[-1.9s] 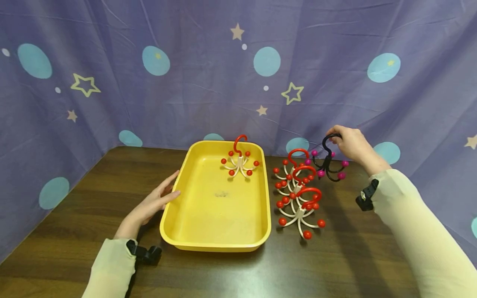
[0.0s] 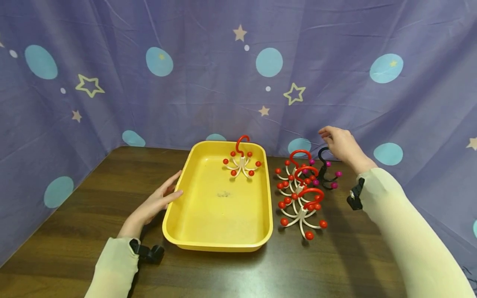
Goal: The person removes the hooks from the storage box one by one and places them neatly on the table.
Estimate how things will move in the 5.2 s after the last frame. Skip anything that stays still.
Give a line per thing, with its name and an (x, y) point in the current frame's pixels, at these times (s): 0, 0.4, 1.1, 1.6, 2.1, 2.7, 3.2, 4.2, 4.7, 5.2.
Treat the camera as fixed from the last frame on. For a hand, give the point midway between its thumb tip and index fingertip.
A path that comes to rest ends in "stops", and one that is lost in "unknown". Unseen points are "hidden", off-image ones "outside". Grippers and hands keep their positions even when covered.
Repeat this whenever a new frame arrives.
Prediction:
right hand: (317, 135) (303, 126) (270, 120) (244, 125) (231, 139) (232, 147) (232, 149) (228, 146) (230, 138) (241, 128)

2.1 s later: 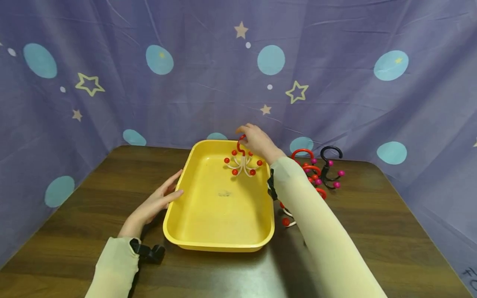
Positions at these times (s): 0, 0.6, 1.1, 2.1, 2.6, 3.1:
right hand: (232, 138) (233, 146) (233, 148) (229, 145) (231, 137) (242, 127)

